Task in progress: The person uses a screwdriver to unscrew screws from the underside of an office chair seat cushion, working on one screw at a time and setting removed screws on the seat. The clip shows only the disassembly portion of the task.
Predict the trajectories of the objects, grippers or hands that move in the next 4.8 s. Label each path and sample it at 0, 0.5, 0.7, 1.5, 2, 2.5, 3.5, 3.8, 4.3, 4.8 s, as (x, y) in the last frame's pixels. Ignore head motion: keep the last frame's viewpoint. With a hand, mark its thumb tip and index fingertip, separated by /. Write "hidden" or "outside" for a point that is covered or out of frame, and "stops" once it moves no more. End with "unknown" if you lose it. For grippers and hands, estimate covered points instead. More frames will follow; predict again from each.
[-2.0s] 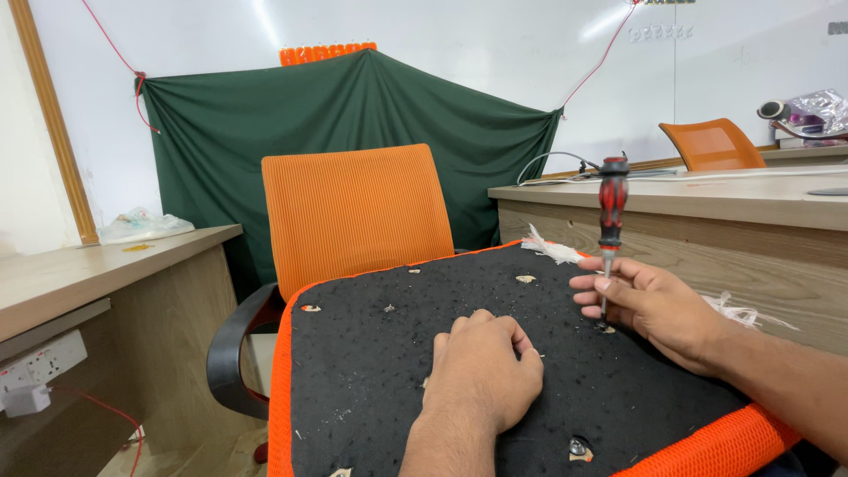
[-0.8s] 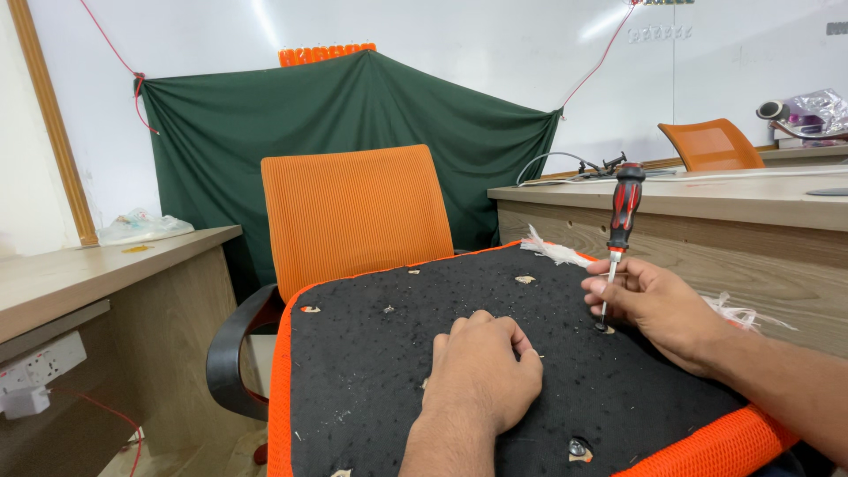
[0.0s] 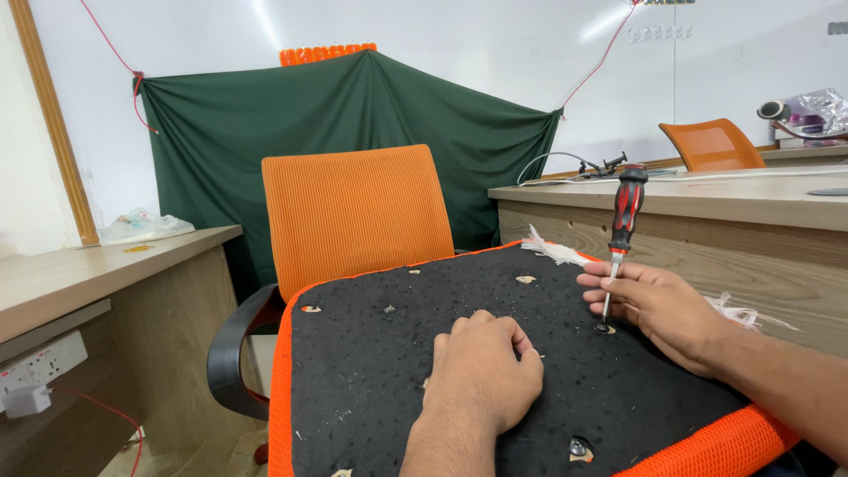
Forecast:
red and black screwdriver: (620, 242) (605, 238) (602, 241) (608, 242) (603, 241) (600, 243) (507, 237) (482, 259) stops
small dark screw: hidden hidden hidden hidden hidden hidden (451, 382) (428, 384) hidden hidden
left hand: (524, 354)/(518, 362) (522, 355)/(517, 362) (523, 355)/(519, 362) (523, 356)/(518, 364) (521, 354)/(516, 363) (524, 356)/(519, 363) (450, 396)/(448, 389) (414, 387)/(419, 390) (393, 373)/(400, 348) (407, 372)/(430, 354)
right hand: (607, 280)/(588, 277) (608, 276)/(590, 278) (591, 284)/(594, 283) (607, 275)/(586, 280) (601, 279)/(589, 283) (603, 282)/(585, 282) (508, 291)/(500, 286) (478, 309)/(468, 307) stops

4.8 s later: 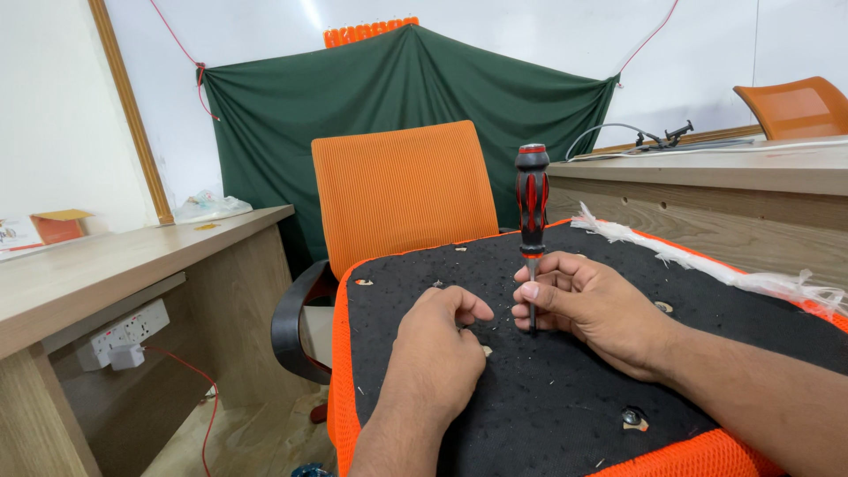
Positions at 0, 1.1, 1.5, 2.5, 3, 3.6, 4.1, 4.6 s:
red and black screwdriver: (533, 235) (494, 242) (504, 238) (513, 245) (506, 250) (478, 248) (489, 246) (491, 249)
left hand: (461, 336)/(482, 319) (486, 352)/(474, 321) (486, 350)/(478, 322) (487, 348)/(472, 323) (485, 347)/(470, 325) (483, 348)/(462, 343) (480, 348)/(463, 343) (467, 347)/(468, 349)
right hand: (532, 283)/(520, 280) (493, 290)/(481, 288) (496, 283)/(484, 284) (491, 294)/(489, 292) (486, 300)/(483, 298) (462, 308)/(481, 309) (475, 294)/(471, 304) (477, 291)/(474, 306)

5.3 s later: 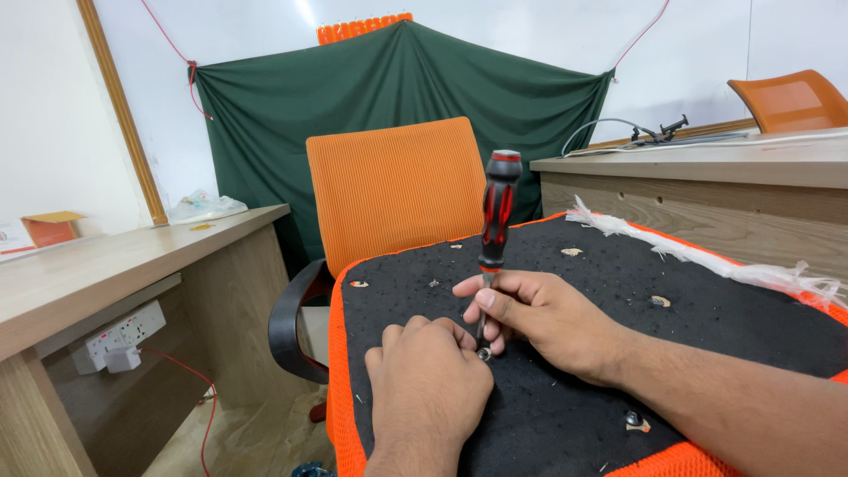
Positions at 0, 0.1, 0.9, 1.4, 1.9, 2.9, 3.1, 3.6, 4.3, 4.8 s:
red and black screwdriver: (493, 250) (495, 248) (480, 253) (472, 249) (484, 246) (486, 253) (489, 249) (500, 250) (504, 250) (515, 253)
left hand: (464, 349)/(466, 354) (463, 351)/(466, 353) (452, 347)/(433, 328) (460, 349)/(429, 335) (461, 351)/(428, 332) (465, 357)/(432, 338) stops
right hand: (484, 294)/(459, 296) (486, 289)/(464, 295) (479, 304)/(460, 298) (474, 310)/(463, 309) (475, 309)/(479, 310) (486, 304)/(467, 300) (476, 314)/(484, 311) (477, 313)/(479, 303) (479, 316)/(487, 318) (476, 314)/(473, 321)

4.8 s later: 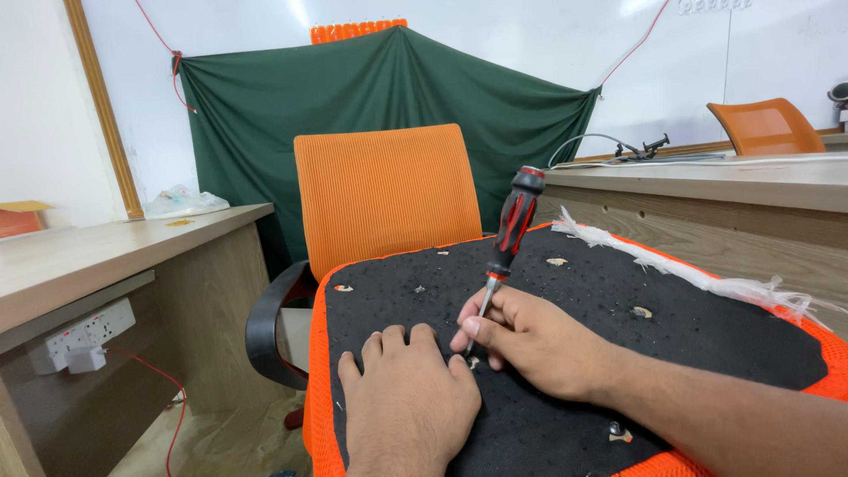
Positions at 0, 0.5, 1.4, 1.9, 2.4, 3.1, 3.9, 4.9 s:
red and black screwdriver: (502, 260) (504, 260) (522, 256) (680, 216) (700, 206) (727, 215) (732, 217) (666, 219)
left hand: (452, 361)/(417, 344) (451, 362)/(416, 344) (459, 357)/(454, 355) (522, 340)/(500, 311) (621, 302)/(605, 281) (641, 303)/(620, 281) (644, 316)/(614, 300) (676, 314)/(644, 302)
right hand: (462, 321)/(457, 327) (468, 324)/(462, 331) (486, 306)/(482, 321) (629, 244)/(617, 266) (642, 244)/(629, 264) (662, 255)/(658, 272) (665, 256)/(657, 272) (656, 273)/(640, 252)

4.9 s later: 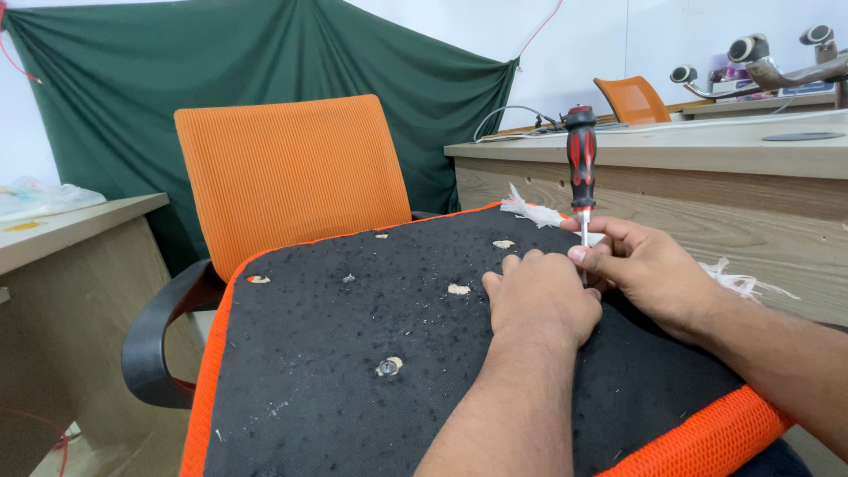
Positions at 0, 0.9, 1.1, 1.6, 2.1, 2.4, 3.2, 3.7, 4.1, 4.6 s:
red and black screwdriver: (583, 196) (598, 197) (594, 198) (595, 200) (580, 199) (582, 203) (582, 203) (568, 204) (523, 260) (526, 261)
left hand: (598, 295)/(567, 284) (594, 299)/(576, 297) (597, 300)/(576, 294) (598, 299)/(563, 288) (581, 297)/(534, 271) (569, 297)/(514, 273) (560, 298)/(513, 276) (559, 299)/(514, 277) (558, 294)/(515, 271) (550, 302)/(529, 277)
right hand: (577, 254)/(560, 232) (590, 211)/(580, 188) (597, 203)/(571, 199) (614, 209)/(588, 216) (587, 247)/(567, 243) (580, 257)/(569, 251) (582, 260)/(566, 252) (586, 251)/(560, 250) (561, 289)/(547, 278) (554, 293)/(560, 282)

